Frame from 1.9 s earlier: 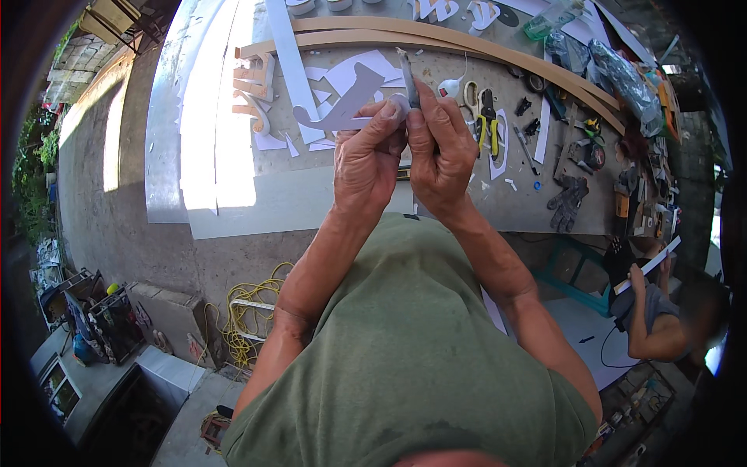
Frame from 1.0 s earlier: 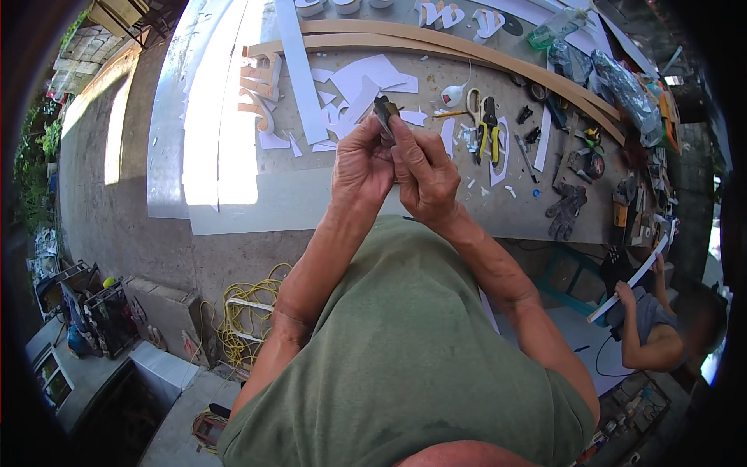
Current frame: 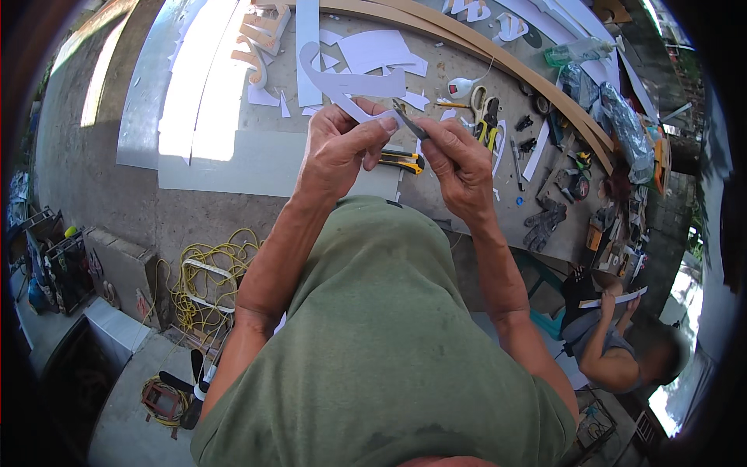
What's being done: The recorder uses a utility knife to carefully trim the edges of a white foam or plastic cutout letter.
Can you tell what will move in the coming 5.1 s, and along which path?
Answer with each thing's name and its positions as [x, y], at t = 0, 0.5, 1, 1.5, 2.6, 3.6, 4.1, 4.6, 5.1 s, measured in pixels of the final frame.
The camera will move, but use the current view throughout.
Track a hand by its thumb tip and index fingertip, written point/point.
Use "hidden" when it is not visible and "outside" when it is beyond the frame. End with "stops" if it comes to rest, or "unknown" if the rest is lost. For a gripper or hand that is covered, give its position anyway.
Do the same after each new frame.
white foam cutout letter: [348, 86] [342, 89] [325, 88] [325, 97] [358, 122] [391, 133] [385, 129] [346, 115] [364, 119]
dark metal utility knife blade: [411, 124] [406, 124] [434, 128] [388, 127] [404, 129] [412, 138] [404, 136] [412, 138] [409, 147]
left hand: [387, 120]/[391, 119] [385, 126]/[385, 124] [359, 121]/[365, 117] [372, 136]/[374, 121] [387, 138]/[383, 125] [396, 143]/[391, 141] [393, 142]/[388, 137] [390, 146]/[388, 138] [395, 150]/[392, 142]
right hand: [422, 142]/[414, 115] [421, 139]/[408, 113] [438, 151]/[432, 125] [417, 145]/[395, 120] [419, 162]/[403, 127] [414, 168]/[409, 131] [413, 169]/[407, 133] stops

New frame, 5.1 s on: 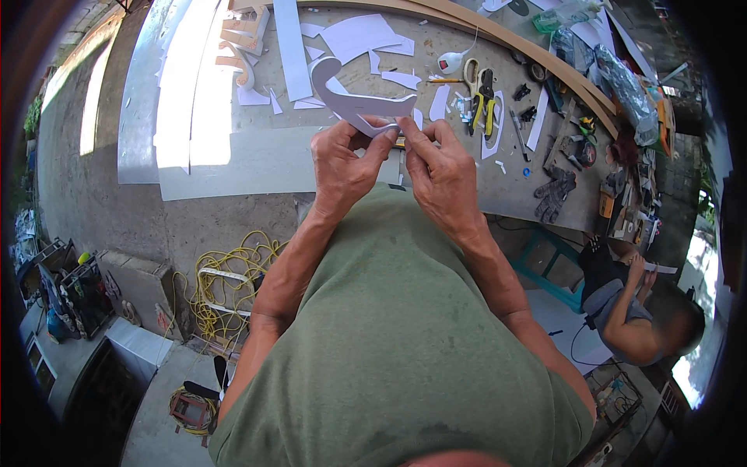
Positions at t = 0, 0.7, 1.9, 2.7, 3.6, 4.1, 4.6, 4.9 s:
white foam cutout letter: [354, 106] [366, 110] [362, 106] [340, 92] [360, 105] [373, 110] [388, 108] [389, 111]
left hand: [390, 133]/[386, 125] [390, 127]/[386, 118] [393, 131]/[386, 123] [380, 118]/[379, 107] [372, 121]/[370, 114] [375, 124]/[369, 116] [379, 130]/[376, 130] [380, 131]/[377, 128]
right hand: [411, 152]/[401, 119] [414, 155]/[410, 119] [411, 147]/[404, 118] [427, 153]/[420, 123] [407, 138]/[413, 135] [400, 131]/[409, 131] [402, 127]/[410, 134] [407, 138]/[415, 146]

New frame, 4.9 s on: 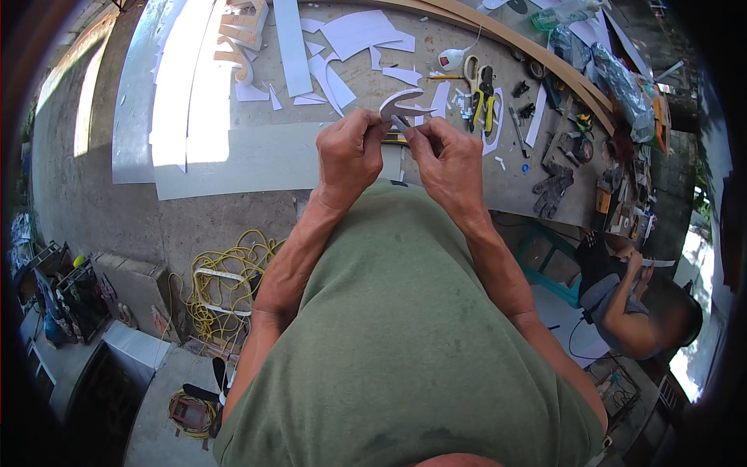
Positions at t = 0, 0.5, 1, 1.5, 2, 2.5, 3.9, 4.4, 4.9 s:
white foam cutout letter: [393, 105] [394, 111] [386, 107] [386, 100] [386, 109] [367, 96] [379, 107] [403, 87] [402, 90]
left hand: [383, 125]/[381, 122] [381, 125]/[379, 124] [378, 123]/[376, 124] [383, 121]/[380, 120] [381, 123]/[378, 125] [388, 126]/[386, 121] [379, 120]/[376, 107] [382, 125]/[381, 116] [381, 126]/[378, 120]
right hand: [411, 132]/[420, 140] [409, 134]/[418, 142] [407, 134]/[415, 143] [407, 129]/[415, 139] [404, 129]/[409, 137] [406, 127]/[416, 132] [404, 127]/[408, 131] [405, 128]/[409, 133] [400, 129]/[404, 136]

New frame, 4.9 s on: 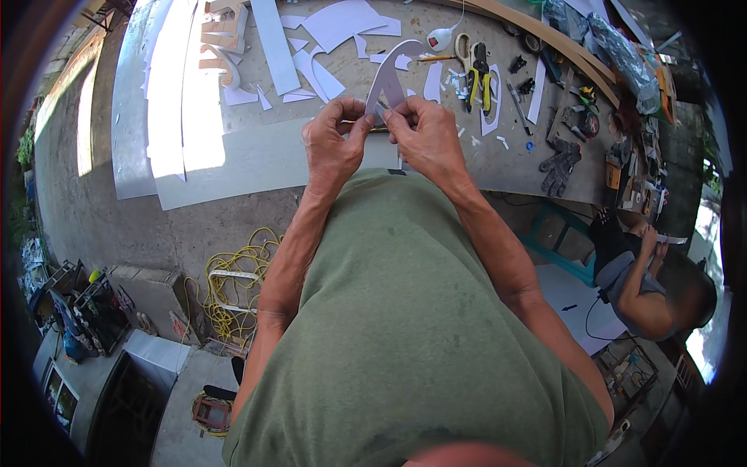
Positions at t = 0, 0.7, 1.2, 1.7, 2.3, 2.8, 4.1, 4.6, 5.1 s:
white foam cutout letter: [388, 76] [390, 70] [390, 71] [386, 65] [389, 68] [403, 84] [410, 95] [390, 69] [378, 66]
left hand: [370, 116]/[366, 109] [367, 112]/[361, 107] [369, 112]/[363, 106] [361, 108]/[355, 100] [358, 107]/[352, 99] [361, 109]/[356, 102] [365, 117]/[362, 109] [357, 109]/[352, 103] [349, 106]/[345, 98]
right hand: [389, 117]/[394, 123] [387, 120]/[391, 129] [389, 118]/[391, 127] [392, 125]/[401, 127] [386, 123]/[397, 126] [391, 118]/[393, 130] [388, 126]/[397, 133] [394, 141]/[404, 144] [400, 142]/[401, 150]

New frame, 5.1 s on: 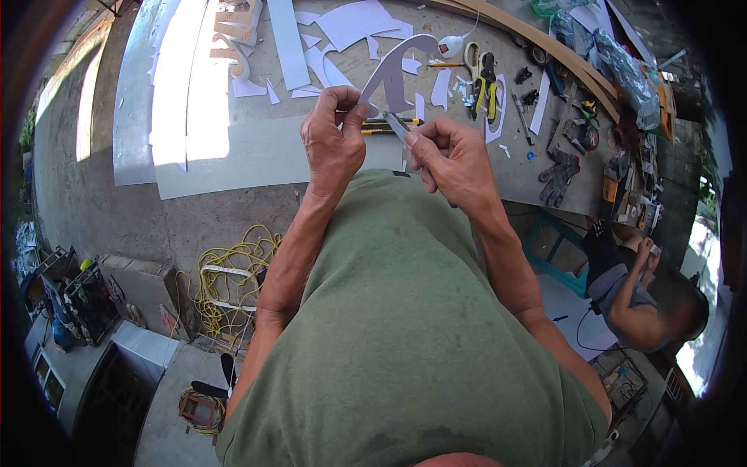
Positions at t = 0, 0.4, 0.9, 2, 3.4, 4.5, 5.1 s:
white foam cutout letter: [392, 68] [392, 63] [398, 77] [423, 96] [419, 95] [408, 90] [404, 76]
dark metal utility knife blade: [398, 127] [430, 111] [387, 110] [395, 113] [393, 122] [387, 113] [389, 95]
left hand: [361, 105]/[358, 97] [365, 106]/[369, 97] [374, 122]/[382, 112] [379, 122]/[390, 113] [374, 112]/[388, 102] [369, 113]/[380, 105] [371, 112]/[386, 100]
right hand: [410, 143]/[410, 152] [446, 121]/[440, 117] [404, 128]/[406, 123] [411, 126]/[412, 121] [402, 136]/[406, 132] [401, 122]/[402, 114] [406, 111]/[406, 101]

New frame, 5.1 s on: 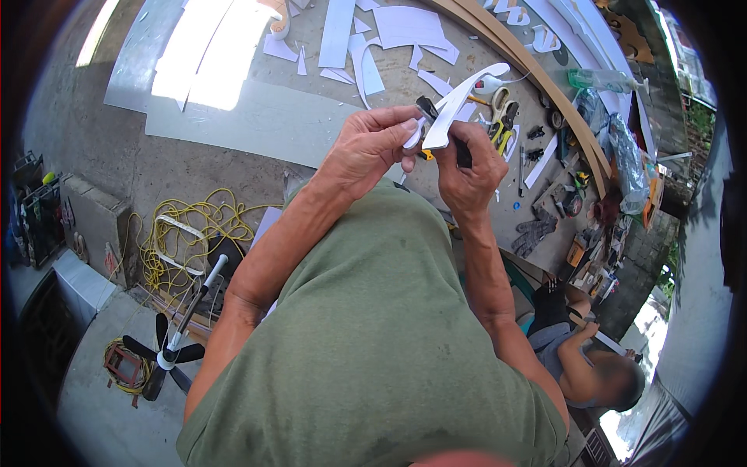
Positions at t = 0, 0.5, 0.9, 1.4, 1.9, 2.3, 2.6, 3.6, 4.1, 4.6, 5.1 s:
white foam cutout letter: [454, 103] [451, 106] [455, 102] [455, 104] [452, 109] [454, 106] [442, 96] [442, 102] [453, 131] [455, 117] [450, 120]
dark metal utility knife blade: [432, 114] [424, 120] [434, 110] [431, 114] [428, 119] [431, 114] [419, 116] [416, 120] [420, 142] [424, 123] [410, 145]
left hand: [410, 124]/[426, 117] [410, 122]/[428, 112] [411, 122]/[428, 115] [413, 124]/[431, 117] [407, 123]/[421, 108] [406, 120]/[417, 105] [403, 121]/[421, 109] [406, 125]/[421, 111] [410, 133]/[423, 122] [411, 125]/[423, 115] [411, 125]/[423, 114]
right hand: [440, 135]/[447, 127] [437, 137]/[442, 131] [439, 133]/[445, 127] [435, 140]/[440, 130] [437, 144]/[439, 136] [440, 130]/[445, 120] [425, 131]/[433, 126] [424, 140]/[431, 143] [433, 151]/[436, 145] [433, 146]/[435, 137] [423, 155]/[426, 147]

